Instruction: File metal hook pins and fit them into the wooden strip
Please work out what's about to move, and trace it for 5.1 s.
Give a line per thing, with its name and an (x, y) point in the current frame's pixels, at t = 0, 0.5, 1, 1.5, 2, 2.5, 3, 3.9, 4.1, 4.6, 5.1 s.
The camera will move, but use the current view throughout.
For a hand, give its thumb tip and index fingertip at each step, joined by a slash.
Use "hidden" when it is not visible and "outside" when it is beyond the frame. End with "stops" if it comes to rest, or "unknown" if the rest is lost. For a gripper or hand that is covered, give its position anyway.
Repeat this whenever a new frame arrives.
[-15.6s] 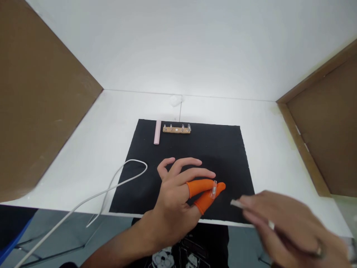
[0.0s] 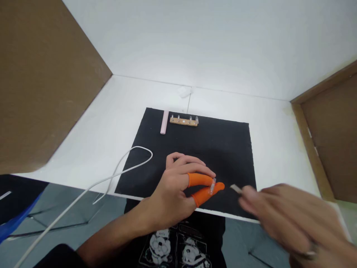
thin nail file: (243, 194) (216, 214) (244, 182) (257, 171) (227, 194) (225, 199) (249, 158) (217, 148) (214, 148) (211, 149) (208, 149)
metal pin with clear tip: (213, 187) (211, 183) (212, 181) (211, 181) (209, 183) (199, 183) (197, 180) (183, 123) (185, 120) stops
left hand: (216, 186)/(215, 188) (215, 183)/(214, 183) (216, 182)/(214, 184) (215, 181)/(212, 182) (213, 182)/(212, 186) (202, 180)/(201, 185) (200, 176)/(199, 180) (182, 124)/(183, 124) (182, 122)/(183, 122) (183, 121)/(183, 121) (187, 122)/(185, 118)
right hand: (245, 200)/(239, 190) (232, 212)/(227, 214) (224, 216)/(226, 208) (260, 178)/(249, 168) (240, 192)/(228, 189) (221, 191)/(215, 191) (245, 161)/(242, 157) (216, 146)/(215, 146) (211, 149)/(211, 147) (210, 151)/(206, 147) (208, 150)/(205, 148)

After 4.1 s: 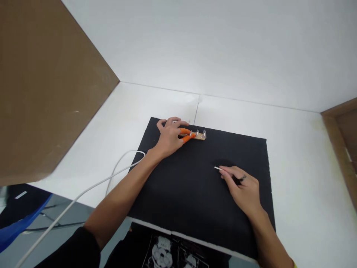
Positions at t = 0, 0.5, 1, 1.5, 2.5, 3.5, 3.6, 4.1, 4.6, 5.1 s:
thin nail file: (224, 171) (220, 172) (216, 171) (215, 172) (213, 173) (215, 175) stops
metal pin with clear tip: (191, 134) (192, 131) (193, 131) (191, 130) (191, 130) (192, 132) (192, 132) (192, 133) (192, 138) (188, 142)
metal pin with clear tip: (185, 131) (185, 131) (185, 131) (185, 131) (186, 131) hidden hidden hidden (184, 141) (185, 168)
wooden holder strip: (194, 136) (194, 136) (195, 133) (192, 132) (194, 133) (194, 132) (194, 132) (195, 132) (193, 140) (190, 143)
left hand: (188, 135)/(189, 136) (190, 134)/(190, 135) (194, 136)/(192, 132) (186, 135)/(184, 130) (185, 132)/(185, 131) (181, 131)/(188, 131) (181, 131)/(188, 132) (184, 130)/(186, 134) (183, 139)/(185, 138) (186, 167)/(184, 166)
right hand: (221, 173)/(221, 169) (219, 173)/(215, 169) (217, 172)/(213, 170) (217, 174)/(214, 171) (214, 174)/(211, 171) (215, 176)/(211, 172) (215, 175)/(212, 173) (215, 175)/(212, 172) (216, 177)/(212, 173) (215, 180)/(214, 174)

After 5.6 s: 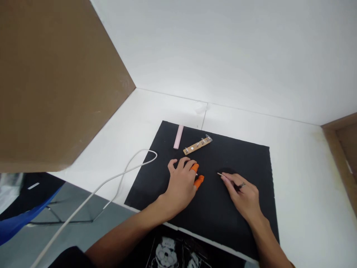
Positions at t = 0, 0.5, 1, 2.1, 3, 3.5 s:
left hand: (199, 174)/(199, 169) (192, 173)/(189, 169) (191, 170)/(192, 171) (203, 178)/(198, 171) (195, 184)/(196, 179) (191, 182)/(194, 177)

